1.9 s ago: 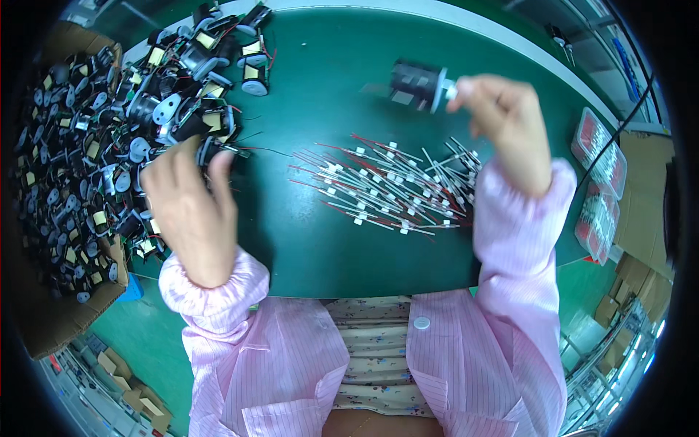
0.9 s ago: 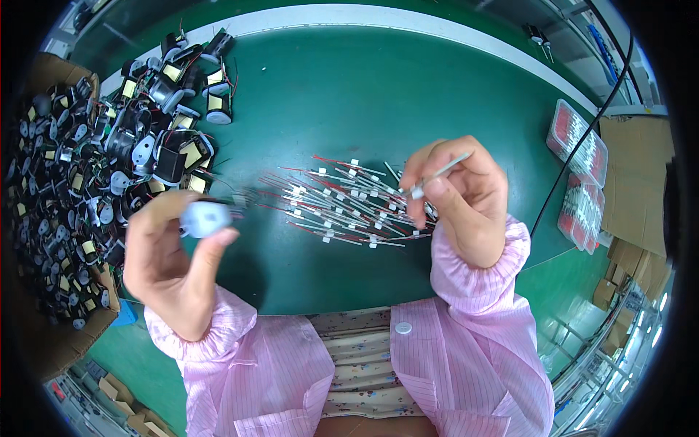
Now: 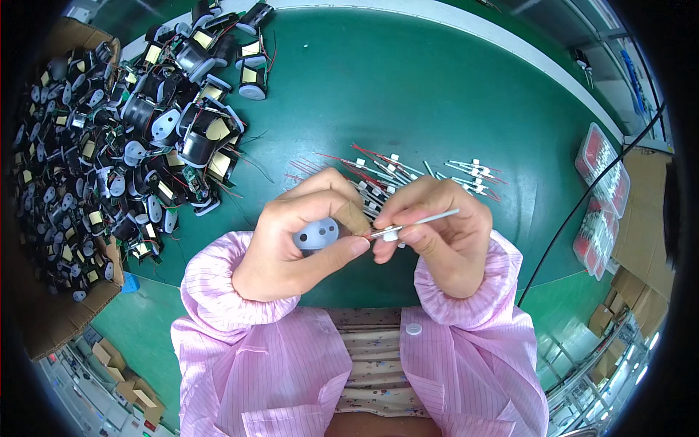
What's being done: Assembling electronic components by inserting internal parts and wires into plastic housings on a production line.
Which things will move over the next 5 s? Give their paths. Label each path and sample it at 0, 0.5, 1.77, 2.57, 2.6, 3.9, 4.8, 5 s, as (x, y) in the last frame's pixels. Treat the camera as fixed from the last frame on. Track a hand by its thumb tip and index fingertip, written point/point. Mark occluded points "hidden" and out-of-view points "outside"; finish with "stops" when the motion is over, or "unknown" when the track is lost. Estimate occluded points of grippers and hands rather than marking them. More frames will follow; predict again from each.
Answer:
black module with grey cap: (318, 235) (311, 242) (337, 244) (357, 196) (357, 193) (364, 237) (365, 245) (369, 249)
white rod with red wires: (410, 225) (426, 224) (427, 253) (460, 193) (459, 191) (457, 264) (441, 284) (451, 286)
left hand: (363, 241)/(358, 239) (351, 238)/(349, 236) (366, 243)/(356, 172) (351, 223)/(356, 153) (353, 225)/(364, 159) (369, 253)/(378, 206) (365, 261)/(382, 215) (369, 267)/(381, 217)
right hand: (406, 229)/(400, 215) (379, 244)/(381, 231) (377, 255)/(380, 241) (414, 207)/(417, 191) (414, 206)/(417, 189) (406, 250)/(414, 231) (410, 256)/(409, 240) (413, 258)/(413, 245)

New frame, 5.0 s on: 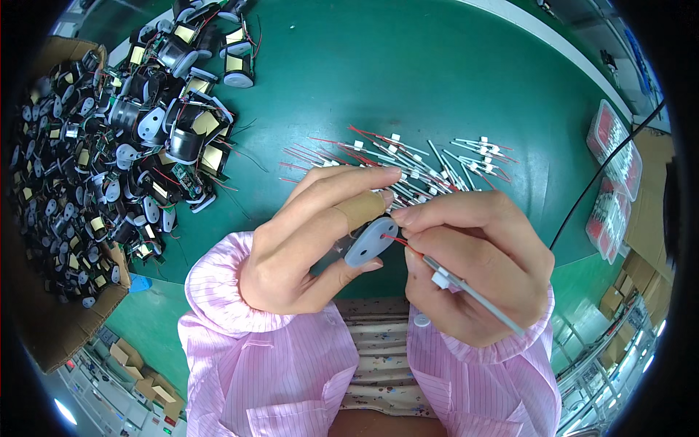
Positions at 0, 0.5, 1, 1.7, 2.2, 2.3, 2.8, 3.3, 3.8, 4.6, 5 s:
black module with grey cap: (368, 241) (367, 241) (364, 238) (349, 251) (341, 233) (346, 233) (349, 219) (371, 111) outside stops
white rod with red wires: (459, 283) (446, 289) (447, 287) (442, 264) (401, 220) (399, 224) (386, 218) (437, 119) outside hidden hidden
black module with green circuit board: (189, 185) (189, 185) (189, 185) (189, 185) (189, 185) (189, 185) (189, 185) (198, 157) (206, 136) (333, 192) (325, 209)
white rod with red wires: hidden hidden hidden hidden hidden hidden hidden hidden hidden (471, 179) (435, 200)
left hand: (371, 259)/(380, 206) (370, 259)/(382, 202) (370, 257)/(379, 199) (376, 279)/(372, 212) (374, 267)/(373, 199) (367, 256)/(373, 199) (366, 231)/(362, 192) (247, 156)/(193, 120) (206, 149)/(189, 136) (282, 164)/(350, 133) (369, 223)/(364, 206)
right hand: (418, 250)/(416, 238) (414, 264)/(414, 247) (413, 257)/(413, 242) (398, 258)/(396, 235) (408, 227)/(402, 210) (404, 229)/(404, 216) (399, 223)/(397, 207) (446, 124)/(440, 121) (464, 148)/(463, 136) (488, 167)/(470, 158) (434, 202)/(430, 188)

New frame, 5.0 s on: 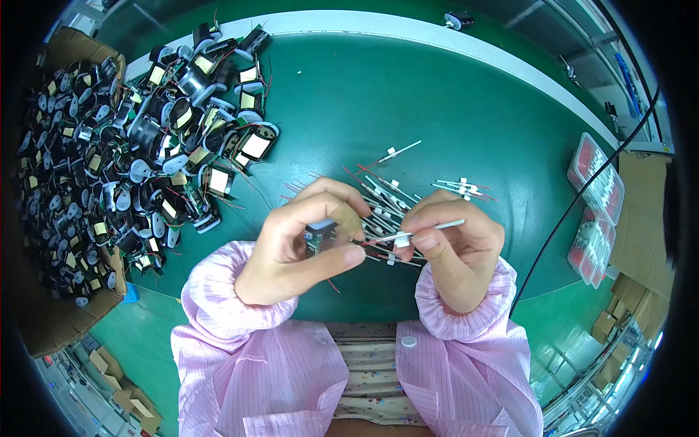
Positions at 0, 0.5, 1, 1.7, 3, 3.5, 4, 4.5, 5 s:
black module with green circuit board: (321, 237) (319, 248) (315, 247) (352, 232) (347, 247) (350, 248) (353, 248) (351, 246) (352, 236)
white rod with red wires: (413, 233) (406, 242) (422, 246) (444, 232) (440, 264) (430, 273) (430, 281) (424, 282) (414, 263)
left hand: (358, 250)/(354, 236) (358, 255)/(352, 252) (355, 253)/(353, 250) (359, 252)/(375, 184) (355, 252)/(348, 190) (336, 244)/(347, 188) (338, 244)/(356, 189) (341, 242)/(353, 188) (358, 249)/(367, 197)
right hand: (412, 234)/(409, 223) (395, 246)/(396, 237) (374, 253)/(376, 243) (393, 238)/(396, 223) (382, 253)/(391, 241) (376, 253)/(386, 244) (378, 252)/(389, 246) (377, 252)/(388, 244) (376, 241)/(386, 227)

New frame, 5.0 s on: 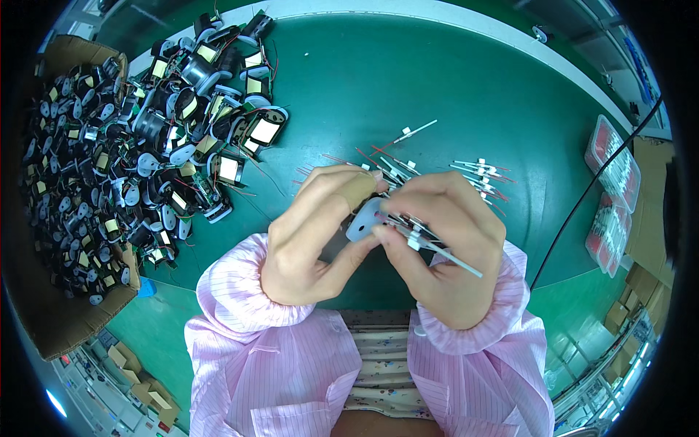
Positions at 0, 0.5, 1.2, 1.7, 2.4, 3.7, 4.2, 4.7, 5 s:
black module with green circuit board: (365, 220) (361, 230) (368, 226) (363, 234) (376, 239) hidden hidden hidden hidden
white rod with red wires: (430, 246) (398, 228) (404, 221) (396, 234) (395, 237) hidden hidden hidden hidden
black module with grey cap and yellow pad: (264, 129) (264, 129) (264, 129) (264, 129) (264, 129) (298, 178) (307, 188) (309, 176) (324, 187)
white rod with red wires: hidden hidden hidden hidden hidden (402, 228) (380, 218) (409, 206) (425, 220)
left hand: (371, 233)/(378, 178) (379, 244)/(378, 194) (365, 253)/(385, 207) (370, 257)/(388, 217) (373, 256)/(391, 223) (289, 174)/(297, 148) (355, 222)/(348, 212) (344, 212)/(340, 204) (357, 226)/(356, 218)
right hand: (390, 224)/(399, 209) (392, 234)/(401, 222) (408, 226)/(412, 218) (402, 240)/(408, 231) (400, 248)/(405, 237) (412, 224)/(403, 212) (390, 222)/(389, 215) (401, 222)/(392, 197) (374, 237)/(375, 216)

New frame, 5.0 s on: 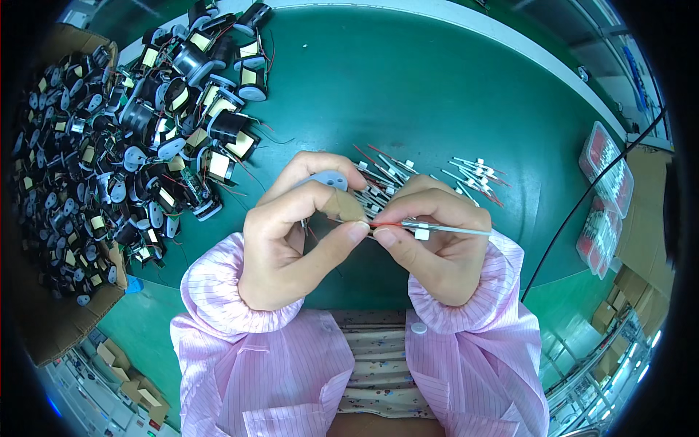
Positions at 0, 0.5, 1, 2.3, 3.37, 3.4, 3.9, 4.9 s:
black module with grey cap and yellow pad: (324, 188) (348, 224) (354, 233) (356, 239) (359, 242) (359, 241) (361, 240) (350, 226)
white rod with red wires: (431, 227) (476, 221) (464, 251) (442, 276) (439, 283) (441, 282) (437, 276) (418, 260)
left hand: (359, 231)/(359, 223) (368, 233)/(356, 151) (371, 242)/(350, 154) (370, 246)/(352, 164) (367, 247)/(356, 168) (367, 248)/(354, 168) (368, 243)/(355, 167) (357, 232)/(372, 178)
right hand: (376, 243)/(379, 222) (413, 228)/(423, 211) (411, 240)/(412, 233) (388, 248)/(394, 238) (388, 259)/(411, 249) (389, 261)/(413, 250) (389, 255)/(400, 245) (383, 243)/(398, 227)

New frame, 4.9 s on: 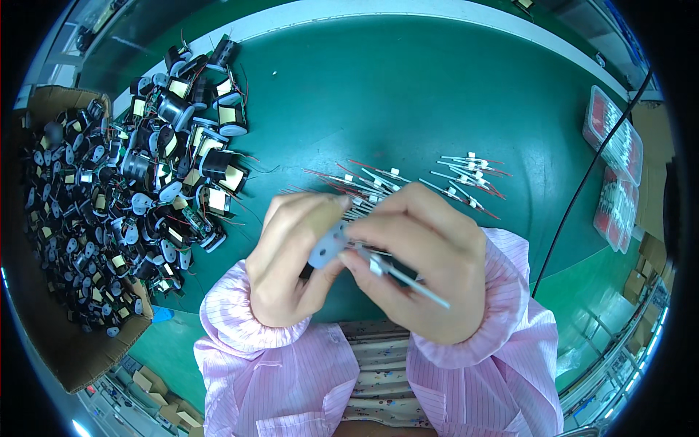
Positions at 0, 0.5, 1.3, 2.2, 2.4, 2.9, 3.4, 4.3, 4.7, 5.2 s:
black module with grey cap and yellow pad: (325, 247) (298, 267) (302, 251) (292, 251) (308, 215) outside stops
white rod with red wires: (395, 273) (310, 261) (336, 244) (318, 249) (350, 207) (375, 87) outside stops
black module with grey cap and yellow pad: hidden hidden hidden hidden hidden hidden (220, 185) (301, 228) (314, 222) (311, 232)
white rod with red wires: hidden hidden hidden hidden hidden hidden (474, 160) (410, 216) (382, 232) (386, 233)
left hand: (343, 249)/(336, 200) (356, 263)/(348, 219) (352, 264)/(348, 215) (342, 247)/(338, 215) (305, 202)/(276, 163) (237, 166)/(223, 157) (213, 184)/(214, 153) (337, 235)/(345, 215) (347, 239)/(349, 236) (348, 247)/(346, 244)
right hand: (361, 259)/(366, 244) (364, 258)/(366, 241) (381, 243)/(389, 229) (370, 236)/(369, 230) (390, 198)/(393, 195) (485, 87)/(484, 66) (474, 154)/(473, 145) (405, 226)/(405, 215) (362, 246)/(369, 234) (358, 248)/(368, 236)

